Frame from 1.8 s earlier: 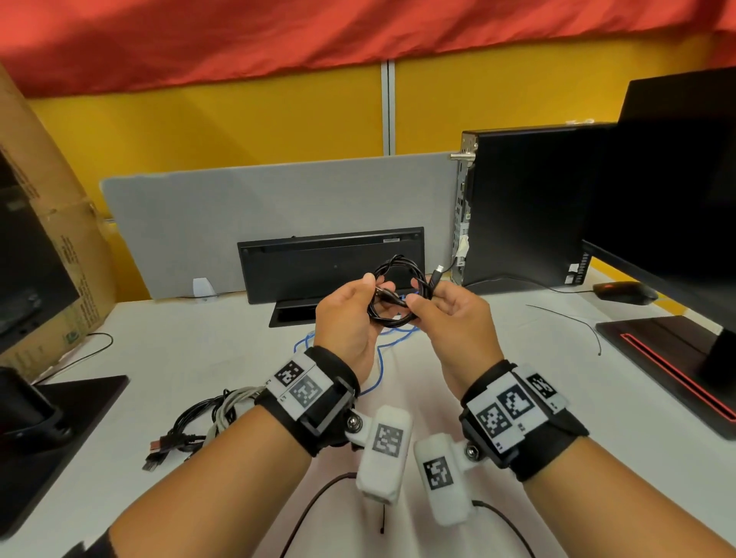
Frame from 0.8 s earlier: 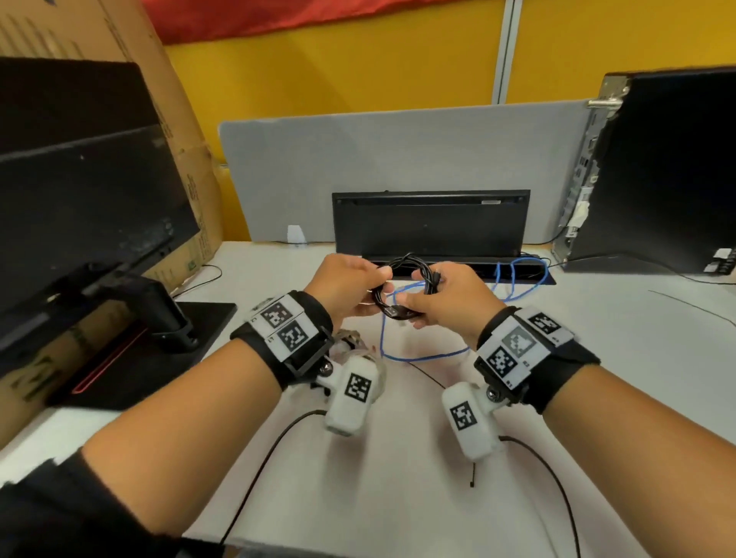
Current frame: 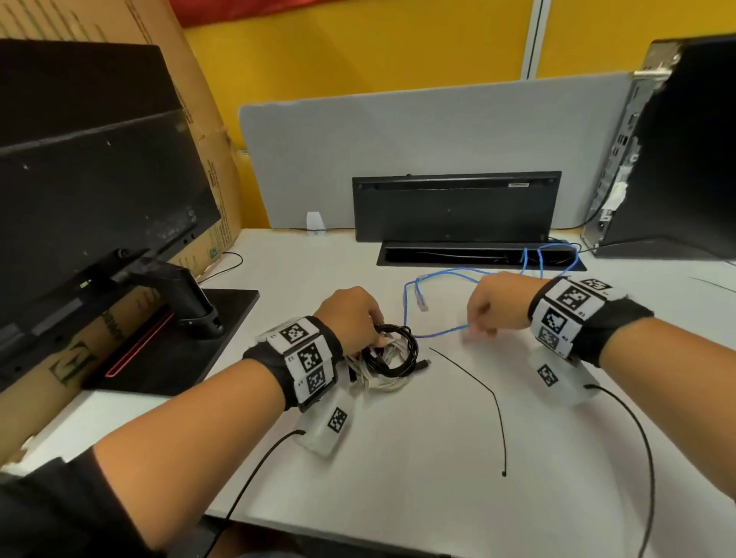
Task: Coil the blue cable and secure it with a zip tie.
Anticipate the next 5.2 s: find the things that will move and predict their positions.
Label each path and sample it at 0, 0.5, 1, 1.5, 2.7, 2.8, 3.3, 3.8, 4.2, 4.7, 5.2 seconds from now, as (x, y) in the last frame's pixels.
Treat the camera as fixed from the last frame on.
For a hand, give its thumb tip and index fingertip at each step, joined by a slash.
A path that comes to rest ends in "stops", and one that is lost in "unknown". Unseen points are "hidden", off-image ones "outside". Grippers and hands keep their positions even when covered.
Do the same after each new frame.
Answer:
black cable: (391, 351) (410, 349) stops
blue network cable: (454, 329) (464, 210) (564, 140) (664, 126) (724, 137) (724, 140) outside (689, 227) (707, 232) (649, 288) (641, 268)
left hand: (385, 339)/(383, 326) (440, 218)/(431, 201) (500, 148)/(491, 176) (520, 127)/(509, 148) (566, 188)/(563, 206) (540, 208)/(540, 225) (447, 164)/(449, 180) (451, 177)/(450, 196) (450, 222)/(439, 243) (486, 137)/(511, 129) (479, 185)/(486, 158)
right hand: (472, 326)/(475, 333) (464, 205)/(459, 210) (610, 132)/(595, 139) outside outside outside outside outside outside (723, 349)/(717, 364) outside

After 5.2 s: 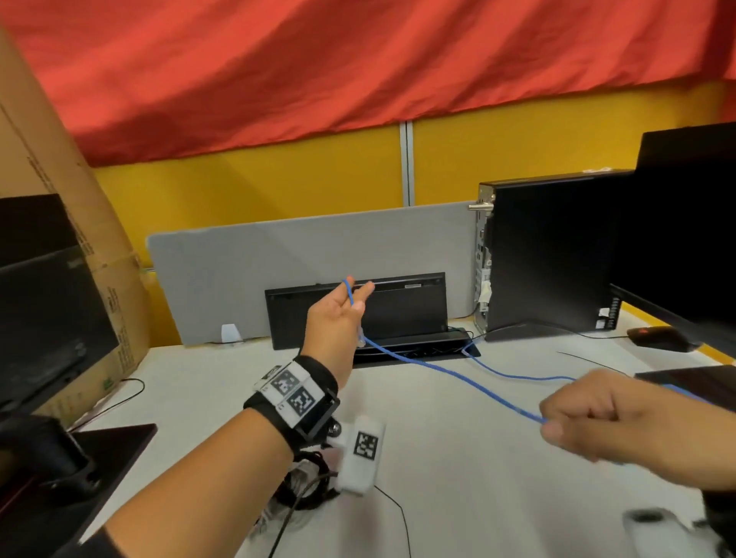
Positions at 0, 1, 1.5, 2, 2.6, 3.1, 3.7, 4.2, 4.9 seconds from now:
blue network cable: (466, 380) (430, 404) (443, 396) (438, 400) (378, 360) (430, 365) (429, 390) (386, 366) (433, 350)
left hand: (357, 304)/(362, 280) (398, 336)/(399, 316) (442, 392)/(462, 405) (414, 372)/(451, 368) (346, 325)/(357, 314) (425, 357)/(441, 387) (420, 367)/(459, 363) (366, 333)/(389, 316) (458, 367)/(439, 385)
right hand: (545, 431)/(599, 450) (445, 421)/(474, 462) (450, 390)/(458, 414) (447, 403)/(443, 428) (429, 429)/(435, 445) (443, 356)/(437, 365) (447, 359)/(431, 385) (427, 413)/(422, 409) (476, 350)/(464, 349)

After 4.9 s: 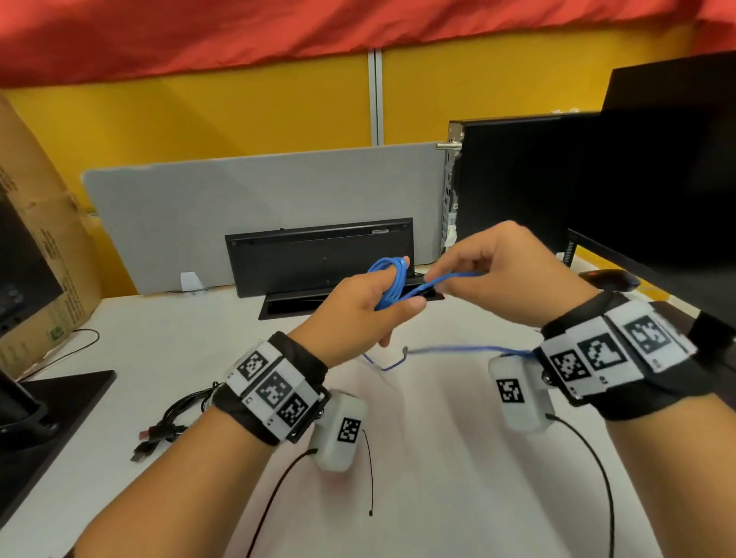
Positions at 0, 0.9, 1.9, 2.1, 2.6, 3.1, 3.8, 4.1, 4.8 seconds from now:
blue network cable: (393, 282) (361, 246) (333, 173) (350, 193) (420, 266) (335, 313) (409, 288) (421, 299) (417, 321)
left hand: (417, 297)/(400, 316) (346, 225)/(369, 220) (315, 129)/(333, 113) (379, 179)/(386, 186) (408, 268)/(423, 318) (315, 280)/(321, 301) (381, 250)/(384, 278) (404, 265)/(407, 293) (402, 274)/(407, 307)
right hand: (435, 280)/(423, 278) (444, 291)/(449, 322) (464, 238)/(453, 259) (438, 276)/(433, 304) (454, 237)/(417, 251) (451, 233)/(445, 253) (457, 228)/(442, 210) (427, 283)/(421, 236) (403, 308)/(449, 310)

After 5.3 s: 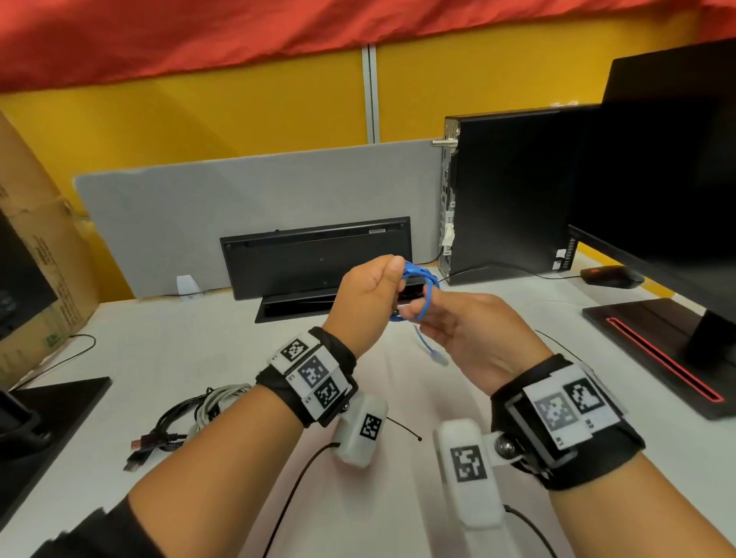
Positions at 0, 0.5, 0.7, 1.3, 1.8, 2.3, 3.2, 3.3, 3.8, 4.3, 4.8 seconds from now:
blue network cable: (416, 290) (386, 255) (362, 254) (415, 258) (410, 260) (404, 269) (381, 268) (391, 265) (411, 272) (405, 297) (411, 299)
left hand: (394, 257)/(404, 289) (364, 219)/(367, 252) (338, 213)/(346, 245) (371, 227)/(393, 249) (368, 228)/(391, 255) (364, 231)/(385, 265) (342, 236)/(363, 258) (350, 235)/(372, 259) (372, 264)/(398, 248) (389, 253)/(407, 281) (397, 265)/(408, 284)
right hand: (426, 289)/(406, 303) (449, 250)/(432, 257) (454, 243)/(447, 253) (406, 278)/(402, 272) (414, 260)/(396, 268) (390, 280)/(395, 289) (426, 275)/(417, 297) (422, 263)/(423, 288) (430, 256)/(430, 264) (445, 260)/(431, 252) (421, 283)/(408, 273)

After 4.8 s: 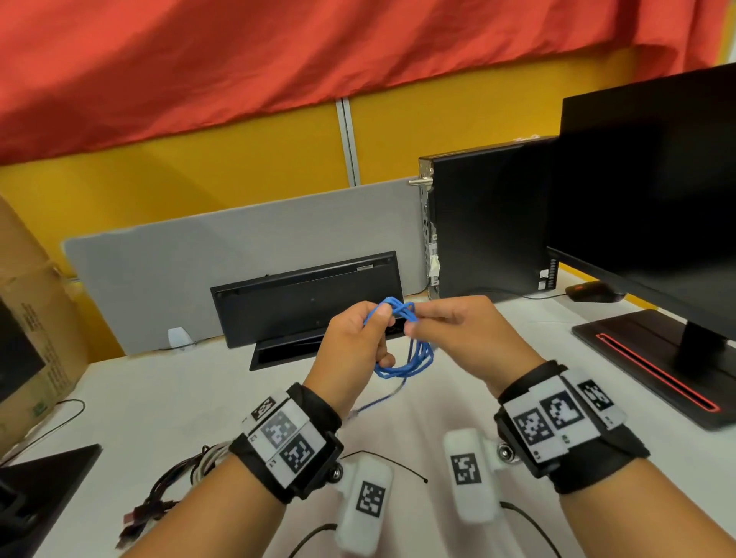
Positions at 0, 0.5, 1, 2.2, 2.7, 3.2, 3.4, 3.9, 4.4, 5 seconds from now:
blue network cable: (401, 338) (396, 330) (353, 307) (338, 297) (318, 302) (335, 296) (334, 296) (330, 294) (346, 302) (338, 301)
left hand: (384, 306)/(397, 324) (379, 303)/(394, 319) (333, 283)/(354, 293) (329, 290)/(336, 292) (299, 280)/(308, 300) (302, 280)/(317, 292) (302, 281)/(319, 292) (299, 282)/(318, 292) (326, 296)/(343, 301) (317, 294)/(321, 285)
right hand: (409, 322)/(396, 314) (398, 331)/(394, 329) (351, 304)/(348, 295) (345, 277)/(340, 302) (364, 279)/(350, 291) (367, 279)/(359, 271) (363, 282)/(354, 276) (344, 287)/(352, 265) (346, 292)/(342, 266) (355, 306)/(350, 288)

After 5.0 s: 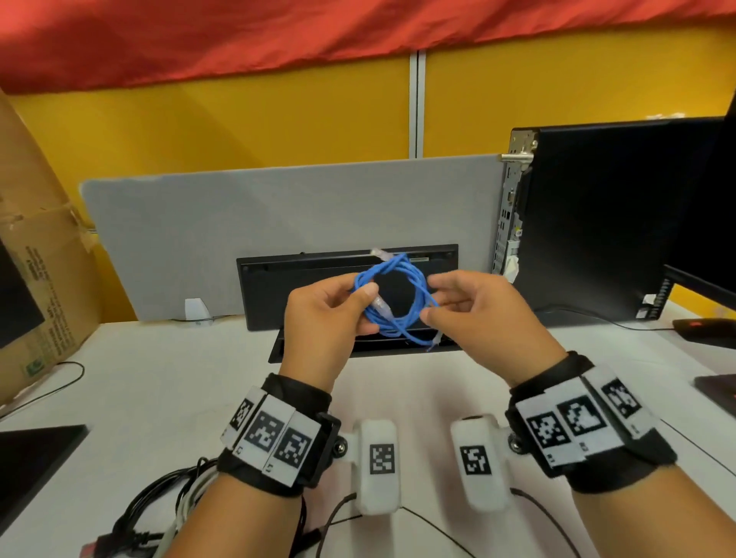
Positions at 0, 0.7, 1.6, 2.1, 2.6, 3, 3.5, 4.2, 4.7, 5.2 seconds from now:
blue network cable: (397, 299) (406, 274) (401, 274) (404, 285) (398, 281) (402, 273) (361, 270) (354, 286) (336, 294) (359, 327)
black zip tie: (416, 514) (416, 514) (416, 514) (416, 514) (416, 514) (416, 514) (416, 514) (403, 526) (423, 379) (422, 311)
left hand: (371, 287)/(378, 275) (386, 286)/(397, 286) (381, 284)/(394, 282) (381, 288)/(392, 286) (364, 272)/(382, 276) (355, 275)/(381, 279) (344, 277)/(350, 269) (340, 270)/(335, 250) (320, 279)/(323, 253) (363, 278)/(370, 291)
right hand: (420, 310)/(415, 284) (447, 280)/(439, 270) (423, 279)/(425, 254) (412, 289)/(416, 245) (418, 293)/(425, 256) (421, 282)/(427, 247) (381, 314)/(386, 297) (393, 498)/(393, 490) (430, 370)/(445, 386) (418, 310)/(430, 320)

